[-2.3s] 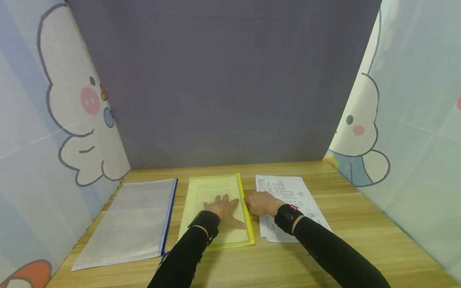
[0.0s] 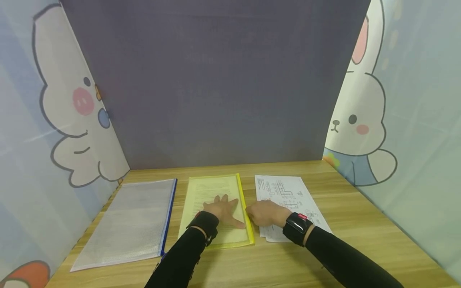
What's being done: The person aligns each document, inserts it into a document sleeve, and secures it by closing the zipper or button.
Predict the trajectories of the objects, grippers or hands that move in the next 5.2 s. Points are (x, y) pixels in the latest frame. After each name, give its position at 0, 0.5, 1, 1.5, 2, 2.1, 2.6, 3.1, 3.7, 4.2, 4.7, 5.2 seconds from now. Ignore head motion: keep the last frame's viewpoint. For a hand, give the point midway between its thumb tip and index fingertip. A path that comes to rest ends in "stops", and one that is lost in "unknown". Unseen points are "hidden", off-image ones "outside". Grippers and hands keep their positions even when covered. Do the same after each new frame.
yellow zippered document sleeve: (215, 208) (215, 208) (216, 205) (214, 199) stops
left hand: (240, 217) (240, 227) (239, 225) (238, 217) unknown
right hand: (249, 223) (251, 223) (251, 220) (250, 213) (250, 212) (249, 213) (251, 218) (252, 222) (255, 228) (256, 233) stops

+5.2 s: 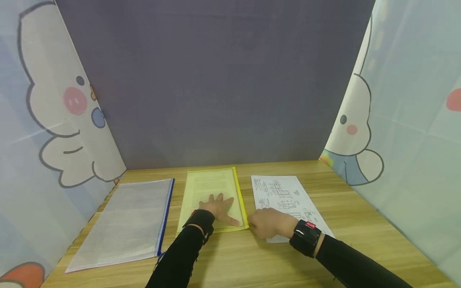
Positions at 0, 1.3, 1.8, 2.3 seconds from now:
stack of white printed diagrams: (285, 206) (296, 202) stops
right hand: (253, 234) (278, 203) (279, 202) (279, 199)

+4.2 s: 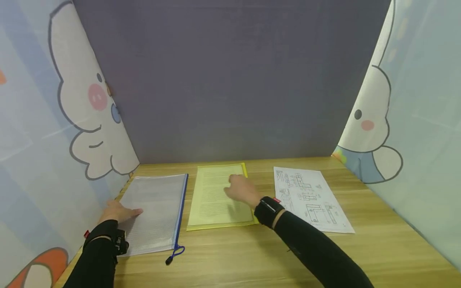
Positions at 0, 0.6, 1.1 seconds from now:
right hand: (230, 194) (171, 232) (179, 223)

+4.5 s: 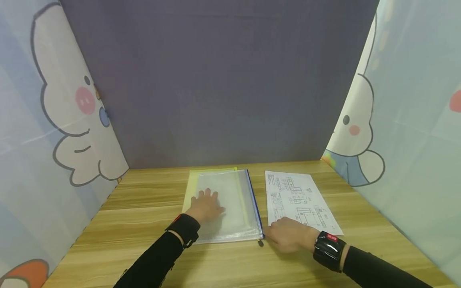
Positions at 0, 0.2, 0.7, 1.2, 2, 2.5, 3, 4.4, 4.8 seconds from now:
left hand: (218, 207) (240, 215) (251, 222) unknown
right hand: (271, 246) (271, 246) (272, 245) (271, 242) (269, 237) (267, 233) (265, 231) (263, 221) (263, 218)

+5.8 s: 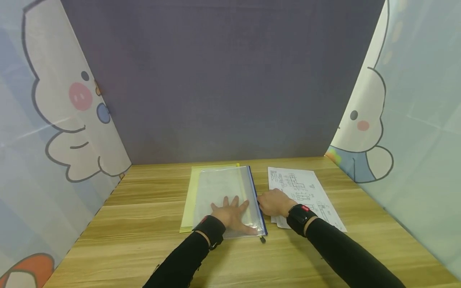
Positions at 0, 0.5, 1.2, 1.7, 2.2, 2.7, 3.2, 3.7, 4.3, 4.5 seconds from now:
clear document sleeve with blue zipper: (228, 200) (227, 201) (226, 210) (225, 210) (225, 210) (226, 212) (226, 214) stops
right hand: (263, 209) (262, 209) (262, 219) (262, 220) (262, 219) (262, 221) (263, 223) (262, 218) (260, 211) (260, 210)

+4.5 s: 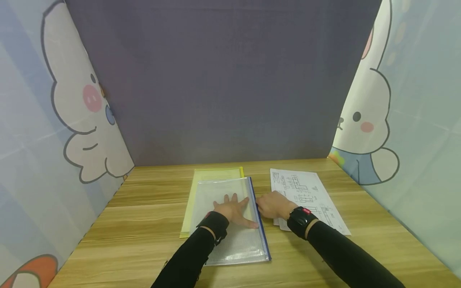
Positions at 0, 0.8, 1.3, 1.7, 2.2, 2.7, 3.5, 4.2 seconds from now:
clear document sleeve with blue zipper: (228, 218) (227, 218) (227, 218) (228, 226) (228, 230) stops
right hand: (262, 212) (259, 206) (259, 205) (261, 210) (261, 214) (261, 214) (259, 209) (256, 201)

